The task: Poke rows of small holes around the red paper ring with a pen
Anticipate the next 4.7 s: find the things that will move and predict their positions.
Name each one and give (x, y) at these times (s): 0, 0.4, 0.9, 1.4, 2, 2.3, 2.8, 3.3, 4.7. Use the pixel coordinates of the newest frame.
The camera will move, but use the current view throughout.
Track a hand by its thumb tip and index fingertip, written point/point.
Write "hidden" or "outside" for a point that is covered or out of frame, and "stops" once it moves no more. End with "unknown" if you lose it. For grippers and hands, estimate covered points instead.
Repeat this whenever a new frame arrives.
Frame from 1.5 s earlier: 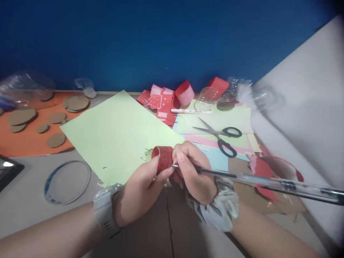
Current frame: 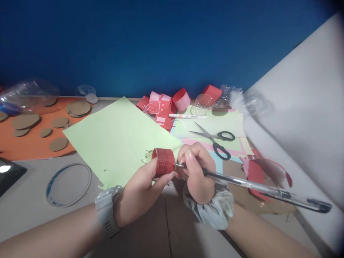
clear black gel pen: (246, 184) (244, 182) (237, 178) (239, 177) (239, 176) (242, 178) (241, 179) (251, 188) (246, 183)
left hand: (175, 172)/(177, 169) (172, 169)/(171, 175) (170, 169)/(171, 173) (170, 170)/(170, 173) (171, 169)/(171, 175) (171, 170)/(170, 174) (171, 170)/(171, 175) (171, 170)/(169, 177) (172, 173)/(170, 178)
right hand: (184, 152)/(183, 166) (178, 154)/(180, 168) (176, 151)/(177, 165) (174, 153)/(177, 167) (175, 153)/(177, 167) (174, 154)/(177, 167) (175, 153)/(178, 167) (178, 155)/(180, 169) (173, 156)/(177, 168)

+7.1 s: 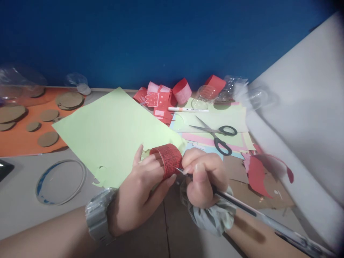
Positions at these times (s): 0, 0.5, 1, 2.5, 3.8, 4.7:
clear black gel pen: (258, 214) (254, 195) (252, 181) (252, 175) (245, 172) (247, 175)
left hand: (171, 175)/(180, 178) (171, 170)/(173, 173) (165, 160)/(175, 158) (164, 159)/(173, 158) (164, 158)/(173, 155) (164, 157)/(170, 156)

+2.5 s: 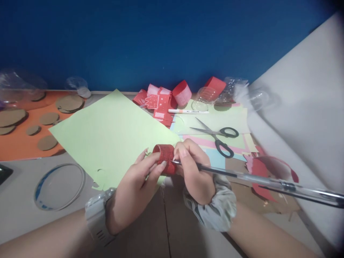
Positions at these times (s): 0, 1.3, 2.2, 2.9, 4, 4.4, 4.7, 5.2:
clear black gel pen: (255, 180) (248, 176) (250, 180) (249, 185) (248, 181) (249, 176) (247, 177) (246, 175)

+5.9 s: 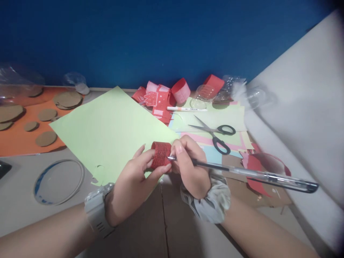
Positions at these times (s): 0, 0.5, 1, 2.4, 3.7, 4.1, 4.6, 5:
clear black gel pen: (237, 171) (238, 171) (240, 170) (243, 171) (238, 167) (239, 164) (237, 167) (237, 166)
left hand: (169, 164)/(169, 160) (169, 164)/(168, 161) (169, 164)/(168, 161) (168, 164)/(169, 160) (168, 165)/(163, 172) stops

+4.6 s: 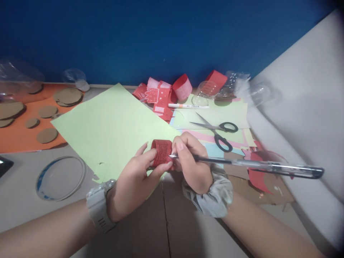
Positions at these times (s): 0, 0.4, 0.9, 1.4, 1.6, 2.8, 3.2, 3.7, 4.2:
clear black gel pen: (241, 163) (240, 163) (244, 166) (245, 167) (244, 170) (243, 172) (244, 171) (248, 168) (244, 170)
left hand: (169, 162)/(163, 170) (169, 161)/(164, 169) (169, 161)/(169, 159) (169, 162)/(163, 169) (169, 161)/(165, 167) (170, 160)/(169, 167) (170, 161)/(169, 165) (170, 161)/(171, 160) (170, 161)/(170, 165)

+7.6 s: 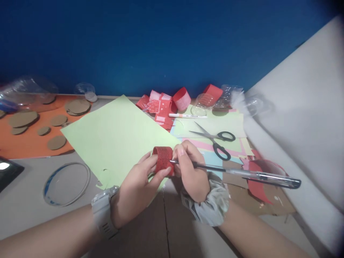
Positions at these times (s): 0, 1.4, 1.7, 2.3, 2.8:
clear black gel pen: (230, 172) (236, 173) (236, 176) (233, 170) (244, 194)
right hand: (177, 147)/(176, 162) (172, 153)/(177, 168) (174, 151)/(177, 166) (174, 152)/(177, 167) (181, 155)/(179, 170)

